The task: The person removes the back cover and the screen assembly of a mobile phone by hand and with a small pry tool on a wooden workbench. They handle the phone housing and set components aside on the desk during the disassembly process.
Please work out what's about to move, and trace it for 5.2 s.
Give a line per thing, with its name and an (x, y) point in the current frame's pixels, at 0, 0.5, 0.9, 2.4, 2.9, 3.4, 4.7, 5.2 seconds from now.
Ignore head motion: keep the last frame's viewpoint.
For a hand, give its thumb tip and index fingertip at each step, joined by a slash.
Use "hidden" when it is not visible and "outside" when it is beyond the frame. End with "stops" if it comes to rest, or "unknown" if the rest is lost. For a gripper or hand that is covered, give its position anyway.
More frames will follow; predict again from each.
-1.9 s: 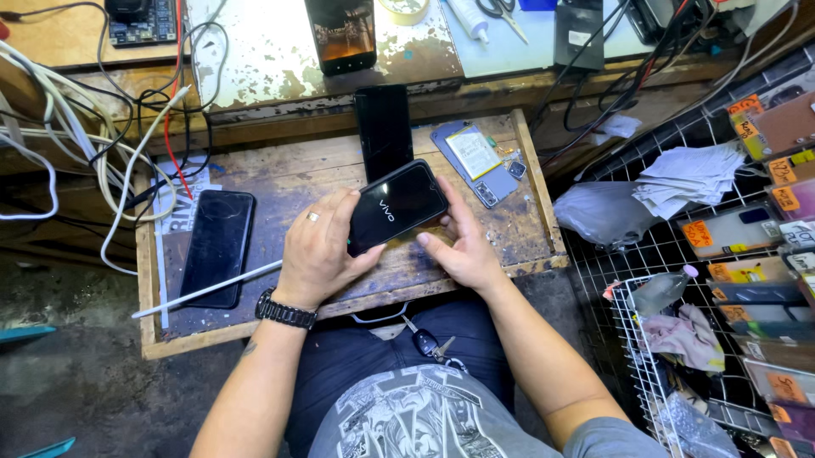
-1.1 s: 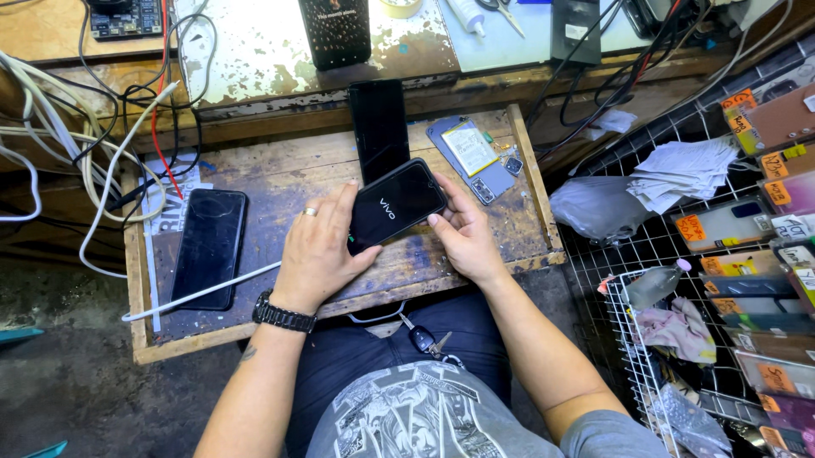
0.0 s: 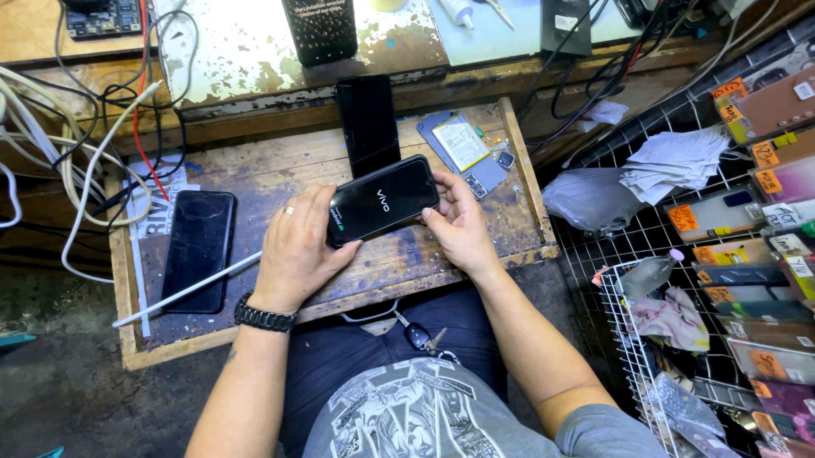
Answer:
black Vivo phone with white charging cable: (381, 201) (374, 220) (377, 226) (371, 240) (369, 240) (395, 235) stops
dark phone with loose screen assembly: (565, 23) (565, 23) (565, 23) (565, 23) (565, 23) (565, 23) (565, 23) (583, 17)
left hand: (354, 244)/(332, 183) (342, 260)/(330, 199) (341, 258)/(339, 206) (360, 277)/(354, 213) (352, 279)/(334, 214) (253, 266)/(209, 243) (255, 263)/(206, 244) unknown
right hand: (425, 211)/(430, 174) (421, 211)/(419, 177) (428, 209)/(421, 196) (432, 204)/(424, 188) (441, 211)/(440, 190) (458, 308)/(464, 293) (608, 78)/(623, 58) (583, 50)/(604, 30)

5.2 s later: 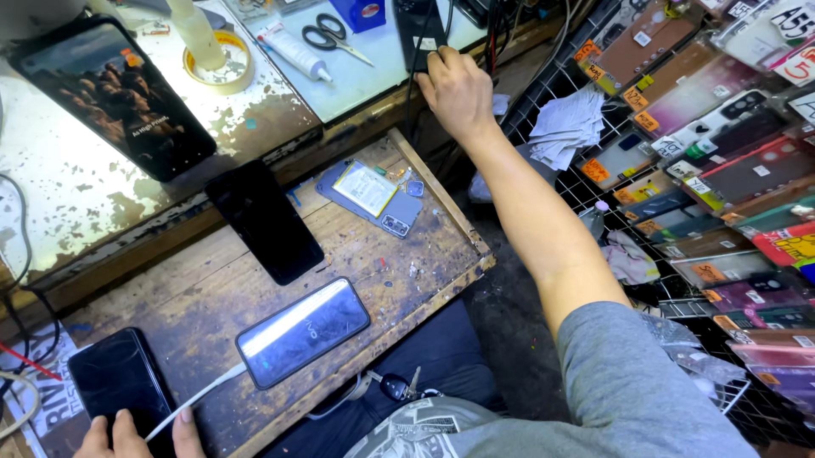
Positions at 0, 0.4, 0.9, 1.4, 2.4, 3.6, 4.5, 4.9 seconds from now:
dark phone with loose screen assembly: (420, 34) (468, 59) (475, 67) (341, 236) (285, 275) (289, 320) (279, 319) (296, 328)
right hand: (422, 79)/(431, 57) (495, 74)/(500, 67) (524, 92)/(547, 64) (416, 259)/(404, 237) (293, 337)/(264, 268) (339, 350)/(317, 327) (347, 363)/(308, 329) (341, 366)/(301, 322)

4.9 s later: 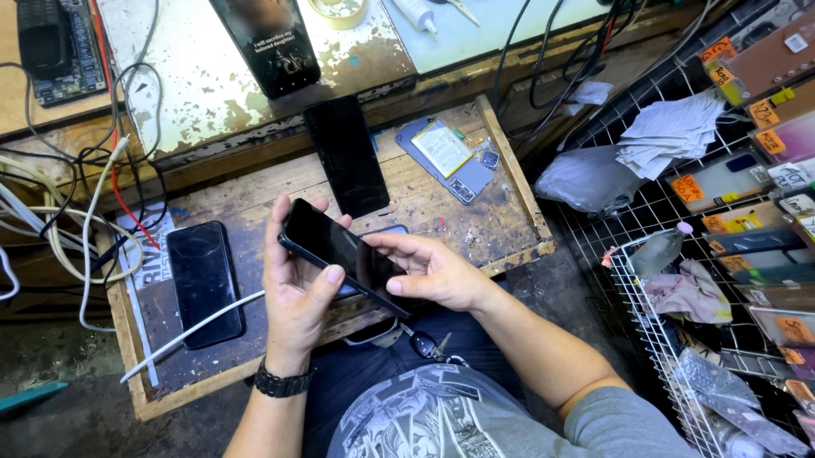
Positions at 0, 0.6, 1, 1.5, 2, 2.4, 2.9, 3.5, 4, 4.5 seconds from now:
dark phone with loose screen assembly: (349, 258) (355, 251) (358, 243) (373, 238) (395, 256) (402, 262) (394, 268) stops
left hand: (340, 270)/(284, 199) (341, 273)/(301, 208) (314, 255)/(309, 228) (329, 255)/(312, 236) (346, 272)/(356, 281) (360, 291)/(372, 284) (355, 288)/(373, 280) (353, 292)/(378, 276) (345, 295)/(367, 278) (345, 297)/(371, 278)
right hand: (392, 289)/(363, 243) (381, 308)/(377, 226) (406, 270)/(408, 222) (426, 246)/(439, 219) (432, 244)/(450, 224) (435, 250)/(452, 232) (437, 247)/(452, 226) (440, 247)/(455, 222) (437, 257)/(443, 226) (429, 259)/(434, 222)

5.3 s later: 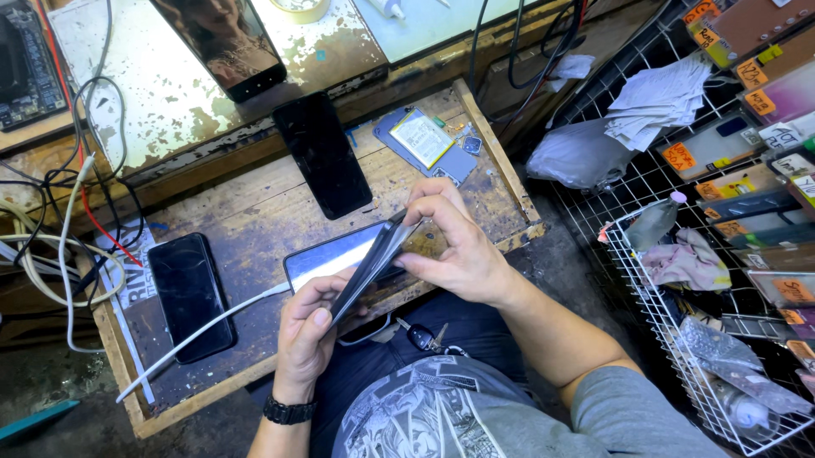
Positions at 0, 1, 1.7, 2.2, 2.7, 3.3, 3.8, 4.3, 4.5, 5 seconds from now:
dark phone with loose screen assembly: (371, 270) (371, 272) (363, 263) (372, 265) (386, 255) (393, 259) (389, 265) (402, 291) (400, 290) (400, 277)
left hand: (325, 309)/(349, 283) (318, 304)/(344, 285) (306, 293)/(335, 276) (331, 307)/(359, 265) (331, 281)/(374, 258) (336, 270)/(379, 260) (334, 278)/(367, 267) (350, 314)/(365, 277) (350, 316)/(364, 277) (351, 309)/(366, 287)
right hand: (401, 264)/(407, 224) (403, 266)/(416, 238) (410, 273)/(413, 254) (411, 268)/(410, 245) (430, 247)/(426, 229) (446, 233)/(449, 214) (459, 262)/(461, 253) (463, 295)/(453, 292) (462, 297)/(454, 294) (457, 273)/(453, 269)

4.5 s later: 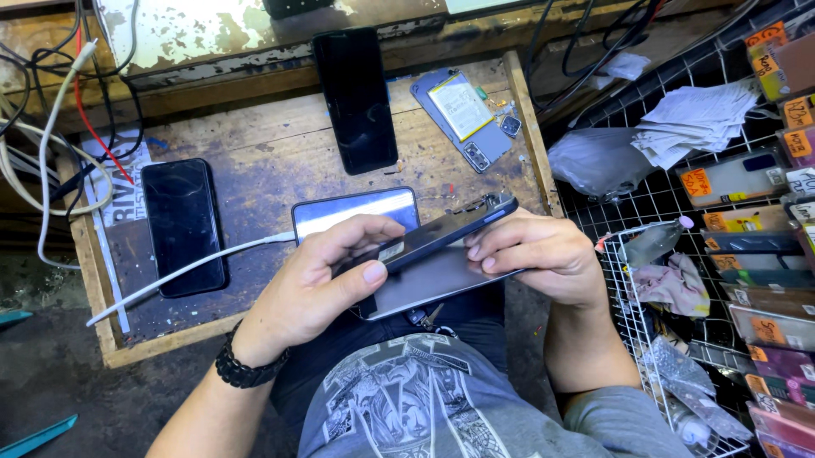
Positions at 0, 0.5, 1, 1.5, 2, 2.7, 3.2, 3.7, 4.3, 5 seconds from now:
dark phone with loose screen assembly: (437, 254) (436, 241) (392, 223) (343, 208) (313, 281) (293, 277) (292, 283) (287, 273) (284, 274) (294, 276)
left hand: (384, 272)/(398, 233) (382, 265)/(395, 244) (322, 209)/(371, 225) (301, 213)/(294, 193) (278, 272)/(258, 243) (272, 248)/(237, 210) (277, 249)/(236, 216) (280, 251)/(241, 225) (285, 266)/(242, 232) (290, 267)/(252, 230)
right hand: (498, 274)/(492, 269) (497, 248)/(495, 243) (462, 215)/(468, 193) (414, 226)/(420, 191) (452, 229)/(450, 196) (490, 189)/(493, 174) (488, 88)/(490, 75) (453, 84)/(450, 72) (344, 315)/(328, 293) (417, 247)/(422, 236)

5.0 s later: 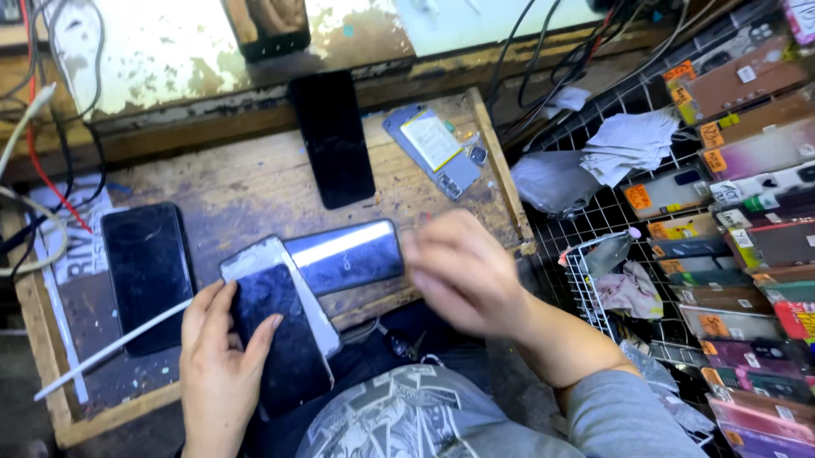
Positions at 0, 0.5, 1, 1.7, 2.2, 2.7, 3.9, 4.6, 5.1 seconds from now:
dark phone with loose screen assembly: (281, 327) (285, 324) (276, 311) (276, 306) (284, 307) (280, 307) (273, 312) (282, 311) (287, 317)
left hand: (276, 319)/(232, 283) (281, 320)/(238, 284) (315, 328)/(245, 279) (309, 328)/(251, 278) (316, 329)/(257, 278) (315, 322)/(248, 280) (304, 330)/(233, 287) (297, 319)/(228, 274) (291, 321)/(237, 279)
right hand: (415, 289)/(421, 279) (443, 327)/(423, 313) (446, 149)/(448, 133) (461, 155)/(463, 141) (455, 209)/(465, 177) (452, 260)/(454, 246) (389, 126)/(387, 121) (386, 120)/(379, 112) (388, 135)/(389, 133)

